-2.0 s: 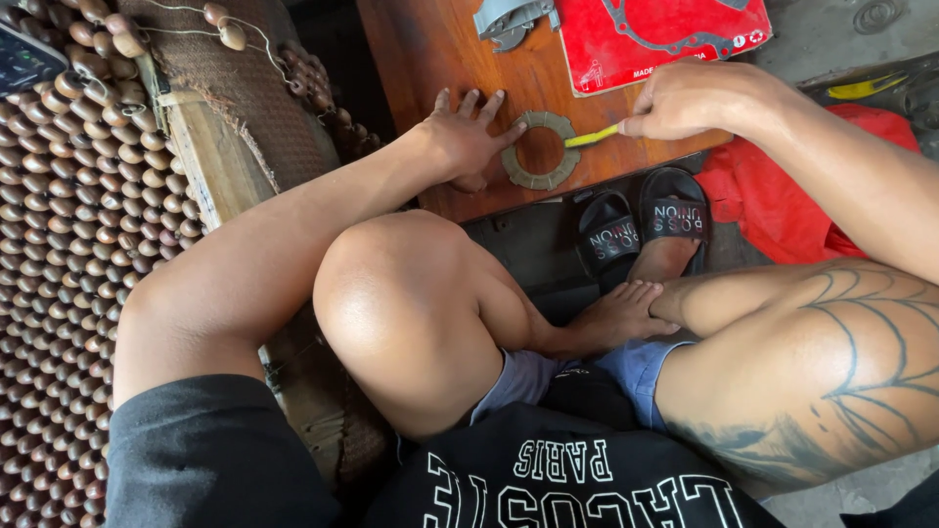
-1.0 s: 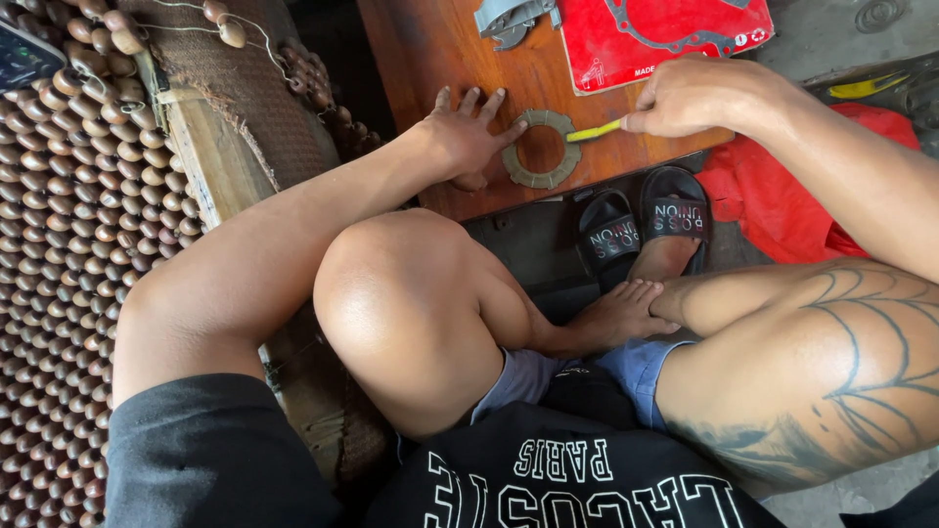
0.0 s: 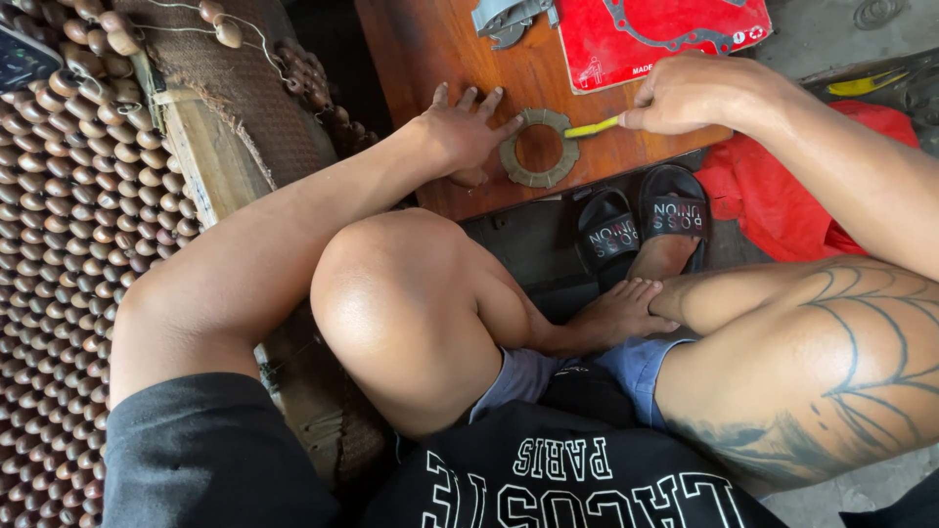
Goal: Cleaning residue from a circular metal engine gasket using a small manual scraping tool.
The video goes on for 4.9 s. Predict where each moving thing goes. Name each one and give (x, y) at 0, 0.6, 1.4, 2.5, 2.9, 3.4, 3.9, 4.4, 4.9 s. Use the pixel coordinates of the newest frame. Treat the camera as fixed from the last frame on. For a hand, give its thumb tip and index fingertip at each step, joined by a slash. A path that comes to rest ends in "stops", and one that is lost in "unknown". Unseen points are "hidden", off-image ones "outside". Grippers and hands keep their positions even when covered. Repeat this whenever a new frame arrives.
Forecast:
left hand: (482, 180)/(520, 119) (525, 208)/(506, 176) (490, 310)/(562, 284) (503, 322)/(586, 302) (519, 305)/(576, 277) (524, 188)/(517, 163) (510, 183)/(520, 142) stops

